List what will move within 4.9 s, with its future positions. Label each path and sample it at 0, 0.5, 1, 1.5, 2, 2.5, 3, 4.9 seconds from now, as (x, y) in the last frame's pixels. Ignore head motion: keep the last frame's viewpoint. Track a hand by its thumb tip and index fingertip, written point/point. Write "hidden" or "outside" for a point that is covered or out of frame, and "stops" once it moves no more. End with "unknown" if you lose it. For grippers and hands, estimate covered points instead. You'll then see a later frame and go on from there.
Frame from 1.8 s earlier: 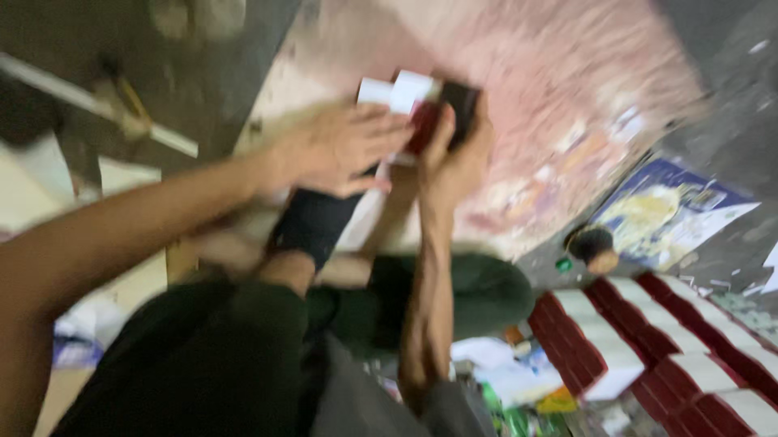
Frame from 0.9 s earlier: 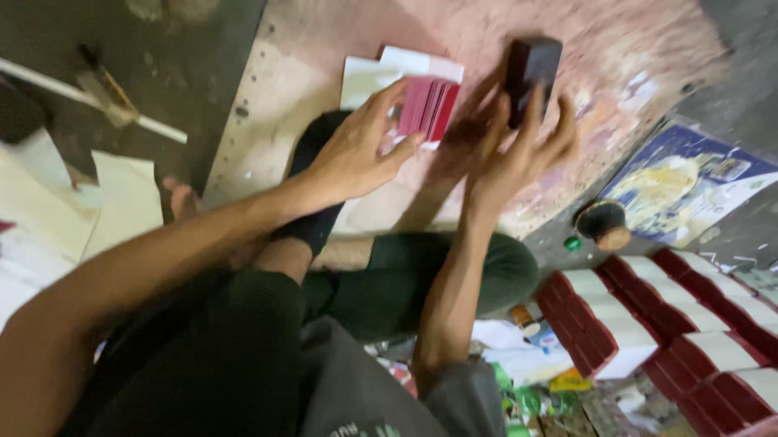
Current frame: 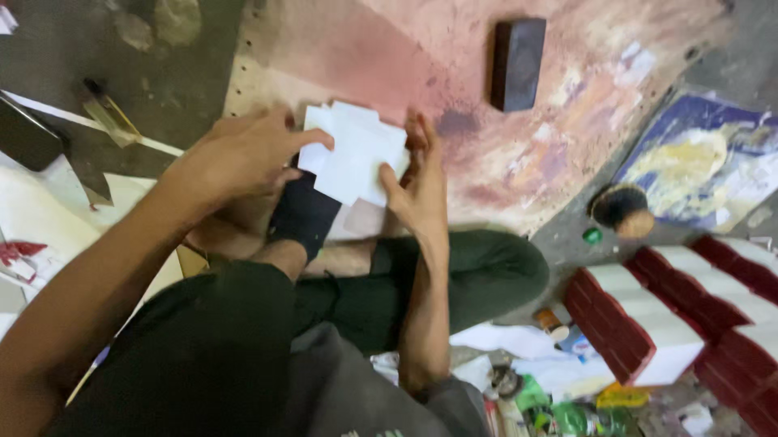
stack of red and white carton blanks: (353, 152) (352, 156) (354, 159) (418, 122) (380, 117) (380, 121) (401, 118) (417, 123)
left hand: (318, 170)/(339, 143) (320, 157)/(350, 132) (314, 180)/(355, 147) (375, 135)/(392, 105) (377, 134)/(374, 118) (366, 135)/(364, 125) (401, 137)/(391, 123) (427, 124)/(412, 105)
right hand: (375, 179)/(419, 110) (375, 195)/(389, 105) (370, 200)/(418, 131) (440, 141)/(451, 141) (380, 145)/(388, 140) (368, 151)/(384, 116) (422, 170)/(431, 118) (499, 121)/(478, 127)

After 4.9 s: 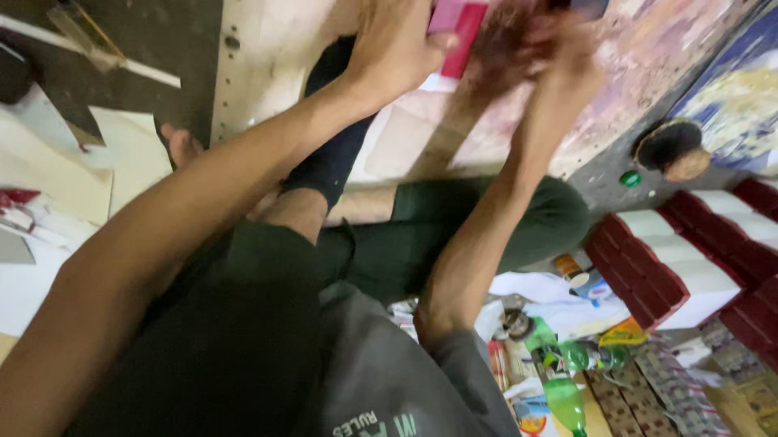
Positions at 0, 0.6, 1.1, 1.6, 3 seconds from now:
dark rectangular block: (581, 6) (581, 6) (581, 6) outside outside
stack of red and white carton blanks: (447, 36) (421, 22) (426, 31) (427, 27) (423, 25)
left hand: (460, 38)/(443, 13) (399, 131)/(451, 64) (409, 132)/(452, 46) (406, 121)/(436, 52) (398, 113)/(412, 48)
right hand: (550, 32)/(521, 42) (440, 59)/(459, 60) (703, 147)/(698, 92) outside (491, 3)/outside

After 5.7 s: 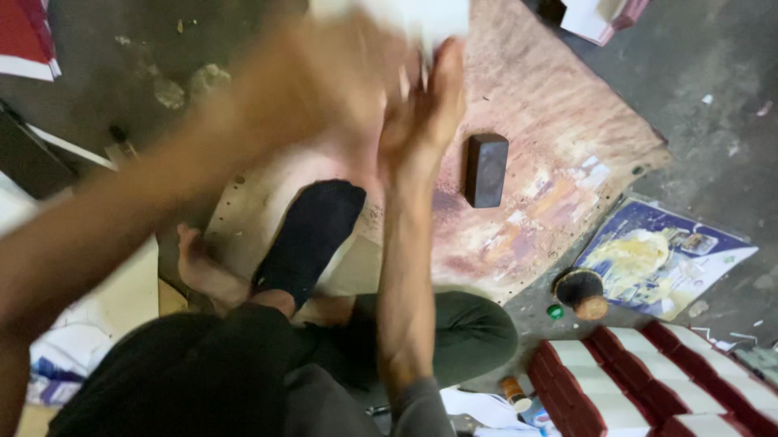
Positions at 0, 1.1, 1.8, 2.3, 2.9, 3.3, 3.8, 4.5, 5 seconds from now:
stack of red and white carton blanks: (407, 19) (342, 211) (394, 191) (367, 185) (378, 187) (386, 190) (382, 188) (394, 189) (389, 185)
right hand: (441, 83)/(425, 60) (382, 249)/(388, 183) (403, 208)/(412, 210) (362, 210)/(369, 205) (385, 214)/(401, 184) (403, 234)/(419, 198) (431, 187)/(483, 160) (524, 349)/(584, 309) (532, 351)/(588, 306)

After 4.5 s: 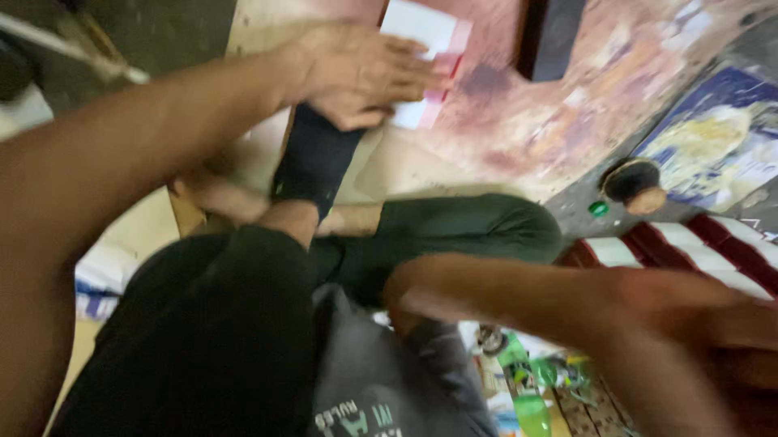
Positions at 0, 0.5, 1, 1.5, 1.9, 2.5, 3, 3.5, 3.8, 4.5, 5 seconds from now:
dark rectangular block: (551, 34) (551, 34) (551, 34) (551, 34) (551, 34) (551, 21) (465, 54) (501, 58) (447, 62) outside outside
stack of red and white carton blanks: (421, 63) (414, 60) (410, 59) (410, 58) (417, 61) (420, 62) (409, 63) (416, 63) (408, 62) (381, 81) (451, 70)
left hand: (386, 120)/(432, 98) (383, 172)/(431, 115) (382, 183)/(427, 118) (395, 109)/(415, 40) (413, 130)/(477, 56) (411, 121)/(446, 36) (399, 128)/(418, 34) (398, 125)/(395, 9) (404, 123)/(395, 2) (387, 96)/(383, 61) (416, 68)/(423, 43)
right hand: (606, 231)/(698, 176) (612, 234)/(700, 173) (505, 31)/(515, 23) (410, 99)/(438, 76) (501, 104)/(536, 100) (523, 21)/outside (461, 68)/(501, 39) (478, 64)/(519, 30) (440, 67)/(470, 26) (396, 110)/(412, 64) (448, 81)/(523, 50)

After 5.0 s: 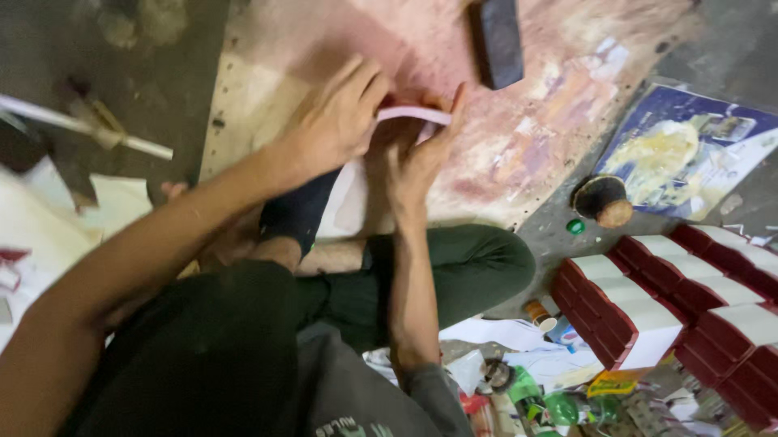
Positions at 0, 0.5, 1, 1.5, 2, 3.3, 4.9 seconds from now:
stack of red and white carton blanks: (407, 115) (385, 140) (342, 145) (373, 131) (378, 100) (378, 111) hidden
left hand: (376, 116)/(379, 96) (358, 146)/(366, 112) (284, 164)/(322, 139) (325, 169)/(349, 134) (366, 149)/(369, 111) (382, 130)/(374, 86) unknown
right hand: (409, 124)/(467, 92) (409, 160)/(412, 140) (359, 196)/(373, 119) (403, 147)/(405, 156) (395, 145)/(398, 131) (408, 157)/(416, 111) (568, 106)/(574, 100)

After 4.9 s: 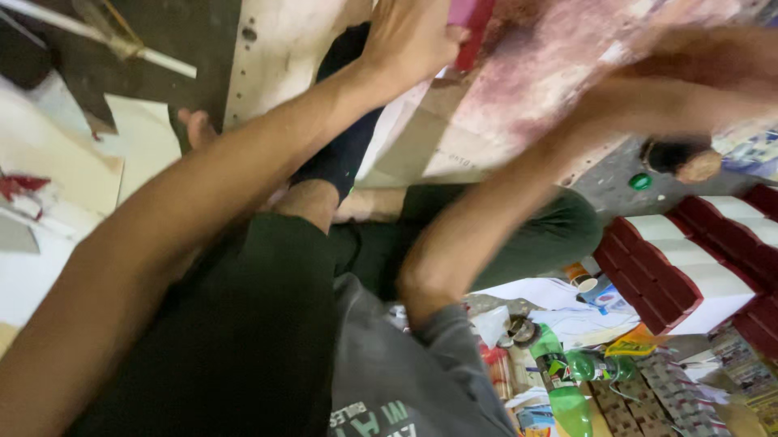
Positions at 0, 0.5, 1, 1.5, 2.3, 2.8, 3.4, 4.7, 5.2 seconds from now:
dark rectangular block: outside outside outside outside outside (489, 22) (519, 27) (451, 12) outside
stack of red and white carton blanks: hidden (465, 36) (443, 24) (422, 12) (433, 26) (427, 16) (435, 17) (417, 11) (442, 12)
right hand: (684, 18)/(690, 12) outside (519, 44)/(501, 50) (430, 66)/(462, 52) outside (506, 8)/outside (509, 18)/(558, 5) (476, 21)/outside (475, 55)/(500, 26)

